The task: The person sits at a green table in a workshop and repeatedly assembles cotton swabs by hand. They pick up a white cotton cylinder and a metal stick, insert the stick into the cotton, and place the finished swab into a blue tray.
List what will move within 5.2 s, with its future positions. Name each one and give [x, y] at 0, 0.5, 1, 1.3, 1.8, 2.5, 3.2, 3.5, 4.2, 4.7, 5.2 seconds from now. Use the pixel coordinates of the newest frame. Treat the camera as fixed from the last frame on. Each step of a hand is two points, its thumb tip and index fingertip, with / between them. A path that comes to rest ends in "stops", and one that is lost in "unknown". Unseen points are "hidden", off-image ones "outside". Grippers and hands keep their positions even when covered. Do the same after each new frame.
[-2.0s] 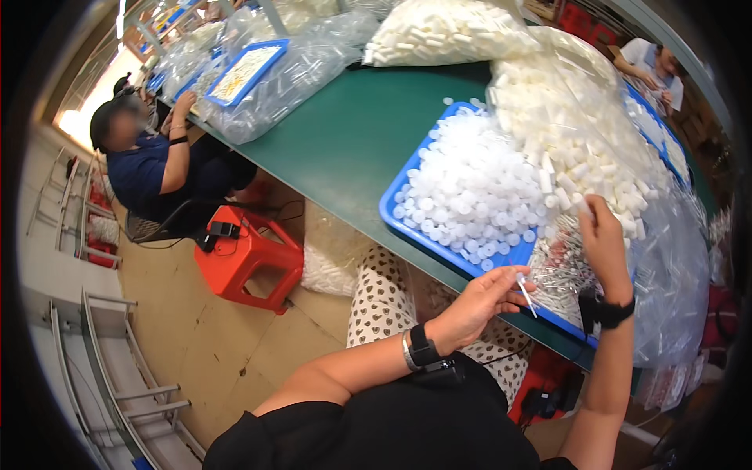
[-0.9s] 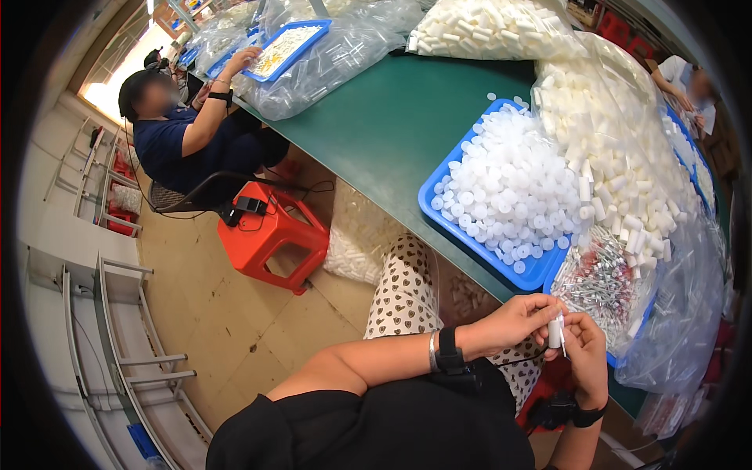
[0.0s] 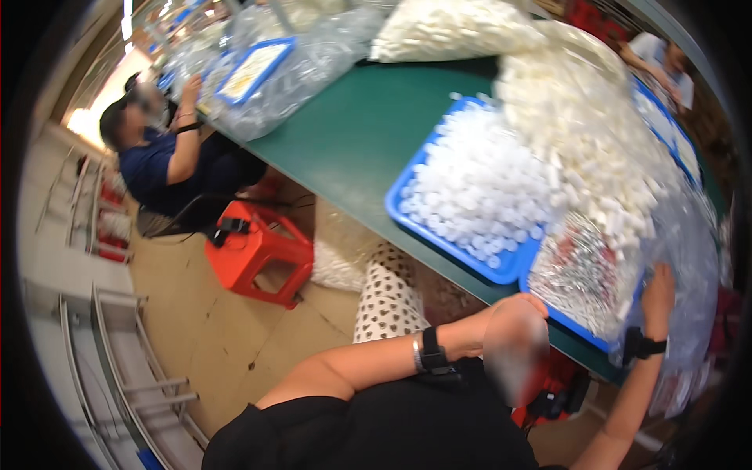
white cotton cylinder: [538, 320] [538, 316] [528, 305] [524, 302] [519, 318] [512, 317] [508, 309] [506, 306] [481, 316] hidden hidden
round translucent plastic cap: hidden hidden [510, 292] [506, 289] [509, 314] hidden hidden hidden hidden hidden hidden
left hand: [537, 314]/[541, 315] [537, 298]/[540, 307] [525, 289]/[528, 296] [518, 285]/[523, 292] [528, 329]/[544, 301] [514, 295]/[539, 292] [498, 281]/[529, 288] [492, 282]/[522, 285] [478, 298]/[499, 312] [472, 298]/[476, 296] [496, 254]/[500, 238]
right hand: [652, 283]/[657, 264] [655, 284]/[661, 277] [544, 330]/[552, 309] [535, 327]/[545, 307] [524, 328]/[525, 311] [507, 320]/[518, 307] [502, 312]/[510, 299] [501, 308]/[504, 301] [476, 320]/[479, 317] [547, 302]/[551, 293] [562, 295]/[569, 287]

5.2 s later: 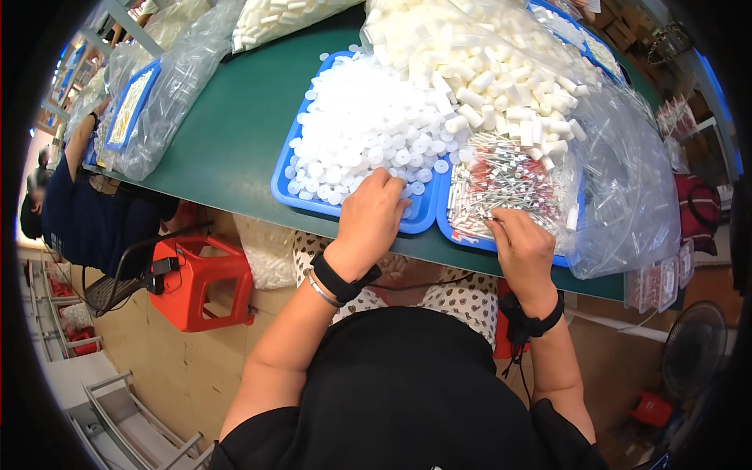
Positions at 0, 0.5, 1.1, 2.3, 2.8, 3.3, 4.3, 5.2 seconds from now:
white cotton cylinder: [572, 219] [572, 219] [572, 219] [572, 219] [572, 219] [572, 219] [572, 219] [489, 256]
thin metal stick: hidden [456, 242] [459, 241] [453, 250] [462, 246] [463, 241] [443, 251] [467, 266]
round translucent plastic cap: hidden [430, 232] [433, 228] [439, 236] [439, 233] [439, 230] [427, 236] [455, 243]
left hand: [405, 203]/[403, 185] [415, 219]/[440, 223] [418, 222]/[434, 216] [425, 233]/[440, 228] [428, 229]/[442, 223] [429, 227]/[443, 219] [417, 231]/[434, 225] [443, 239]/[467, 236]
right hand: [493, 224]/[498, 214] [462, 255]/[471, 243] [471, 250]/[471, 237] [469, 257]/[471, 249] [516, 236]/[516, 238] [493, 253]/[494, 248] [568, 199]/[574, 195] [486, 265]/[486, 245]

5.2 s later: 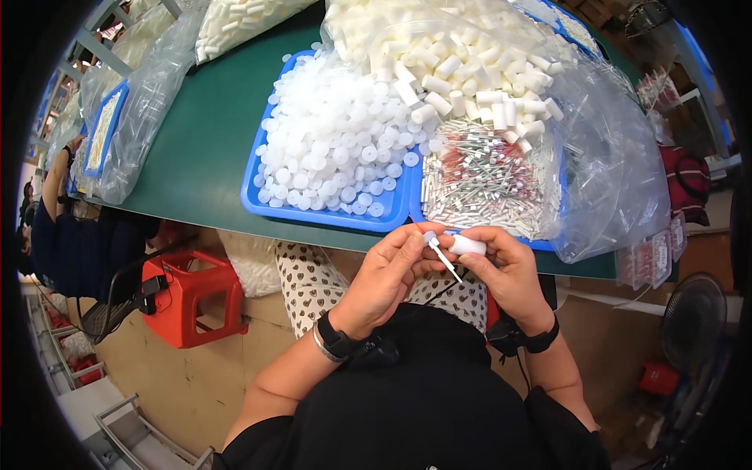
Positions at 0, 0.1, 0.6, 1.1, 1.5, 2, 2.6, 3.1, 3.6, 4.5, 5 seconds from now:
white cotton cylinder: [469, 247] [460, 252] [443, 255] [437, 268] [434, 267] [432, 252] [432, 267] [435, 263] [415, 259] [410, 264] [398, 265]
thin metal stick: [445, 261] [442, 266] [454, 258] [452, 283] [451, 276] hidden hidden hidden hidden hidden hidden
round translucent plastic cap: [430, 239] [429, 244] [429, 244] [425, 256] [414, 256] [409, 249] [415, 264] [416, 261] hidden hidden [382, 253]
clear plastic tube: hidden hidden hidden hidden hidden [455, 257] [442, 270] [440, 265] hidden hidden [403, 272]
left hand: [416, 236]/[443, 229] [416, 238]/[439, 234] [420, 246]/[435, 234] [435, 265]/[439, 246] [427, 250]/[440, 253] [426, 242]/[435, 240] [445, 279]/[448, 248] [421, 252]/[441, 227] [392, 236]/[427, 227] [380, 241]/[417, 226] [363, 237]/[396, 250]
right hand: [466, 257]/[464, 237] [457, 262]/[456, 243] [441, 266]/[448, 254] [507, 221]/[507, 218] [570, 191]/[573, 180] [458, 271]/[462, 248] [444, 279]/[442, 262] [426, 274]/[432, 253] [409, 262]/[414, 248] [399, 269]/[395, 267] [416, 280]/[394, 262]

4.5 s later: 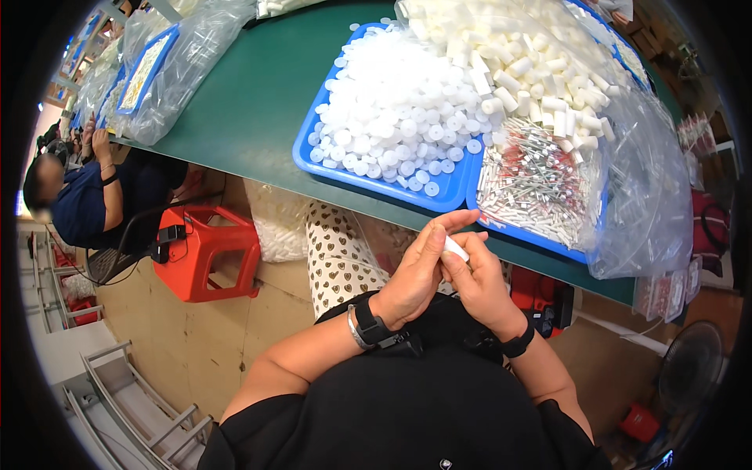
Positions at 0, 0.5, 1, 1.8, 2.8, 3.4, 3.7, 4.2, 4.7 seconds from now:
thin metal stick: hidden hidden hidden hidden hidden hidden [560, 177] [523, 209] [486, 218]
left hand: [435, 220]/[469, 212] [418, 213]/[449, 232] [423, 216]/[448, 237] [431, 227]/[466, 235] [437, 200]/[435, 186] [444, 185]/[444, 179] [443, 181]/[445, 172] [460, 172]/[460, 157] [446, 191]/[466, 192]
right hand: [446, 252]/[441, 250] [462, 266]/[440, 244] [456, 265]/[439, 249] [451, 262]/[443, 252] [506, 221]/[512, 224] [540, 172]/[540, 171] [561, 182]/[549, 178] [518, 216]/[520, 201] [497, 225]/[499, 220]

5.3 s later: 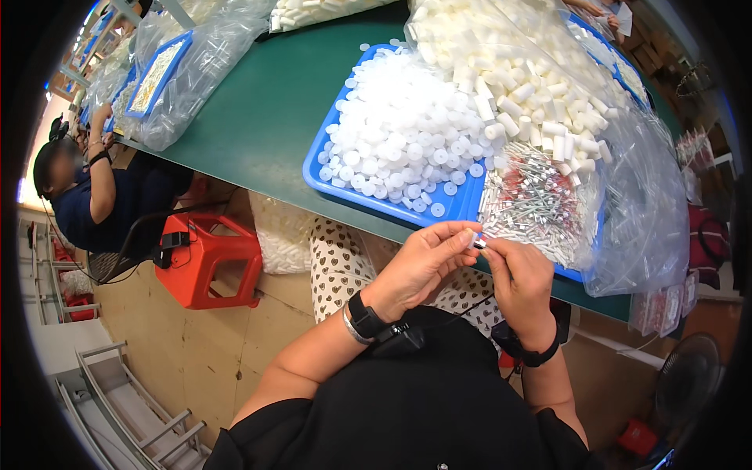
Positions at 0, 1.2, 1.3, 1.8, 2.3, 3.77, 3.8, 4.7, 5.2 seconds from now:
white cotton cylinder: hidden hidden hidden hidden hidden [497, 129] [501, 127] [499, 249] [484, 267]
thin metal stick: [481, 243] [484, 256] [491, 257] [485, 242] [484, 240] [482, 242] [483, 244] [492, 266] [478, 282]
round translucent plastic cap: [474, 237] [468, 238] [474, 239] [467, 232] [459, 226] [465, 226] [466, 228] hidden hidden
left hand: [464, 231]/[477, 227] [460, 228]/[477, 234] [464, 229]/[480, 231] [458, 225]/[471, 222] [451, 219]/[464, 216] [451, 218]/[470, 214] [453, 218]/[472, 214] [484, 249]/[493, 237] [481, 261]/[484, 255]
right hand: [489, 251]/[494, 247] [525, 246]/[524, 240] [530, 242]/[525, 237] [524, 244]/[527, 244] [508, 258]/[513, 252] [503, 139]/[503, 126] [507, 138]/[508, 126] [505, 233]/[494, 233] [497, 251]/[485, 254]

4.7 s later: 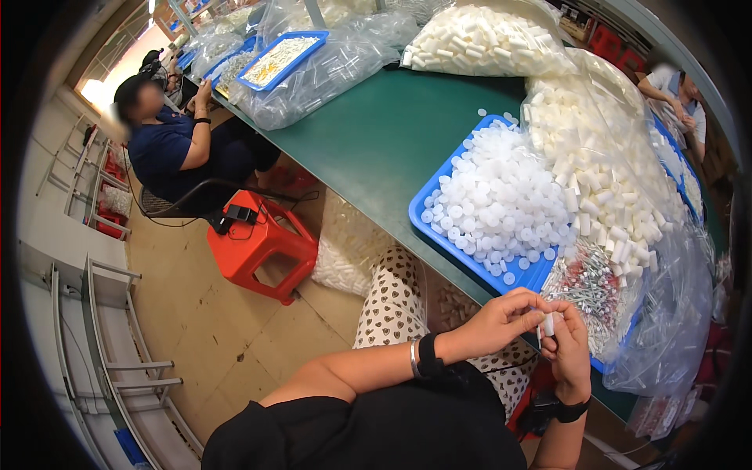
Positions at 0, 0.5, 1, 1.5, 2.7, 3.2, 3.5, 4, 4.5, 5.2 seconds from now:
white cotton cylinder: [548, 324] [532, 336] [522, 336] [521, 333] [527, 316] [523, 336] [530, 324] [522, 317] [515, 325] [521, 318]
thin metal stick: [539, 336] [523, 347] [529, 348] [527, 349] hidden hidden hidden hidden hidden hidden
round translucent plastic cap: hidden hidden [524, 321] [514, 318] [511, 306] [515, 335] [520, 320] [514, 309] hidden hidden
left hand: [538, 320]/[547, 312] [532, 330]/[536, 326] [525, 312]/[533, 318] [521, 327]/[524, 320] [529, 309]/[531, 311] [539, 341]/[554, 322] [525, 306]/[548, 301] [512, 290]/[540, 295] [514, 301]/[536, 307] [513, 298]/[534, 298]
right hand: [557, 311]/[547, 309] [546, 325]/[534, 326] [530, 333]/[528, 327] [587, 321]/[585, 317] [535, 338]/[544, 324] [529, 341]/[527, 334] [524, 331]/[534, 315] [513, 321]/[527, 308] [510, 327]/[519, 317] [516, 323]/[518, 318]

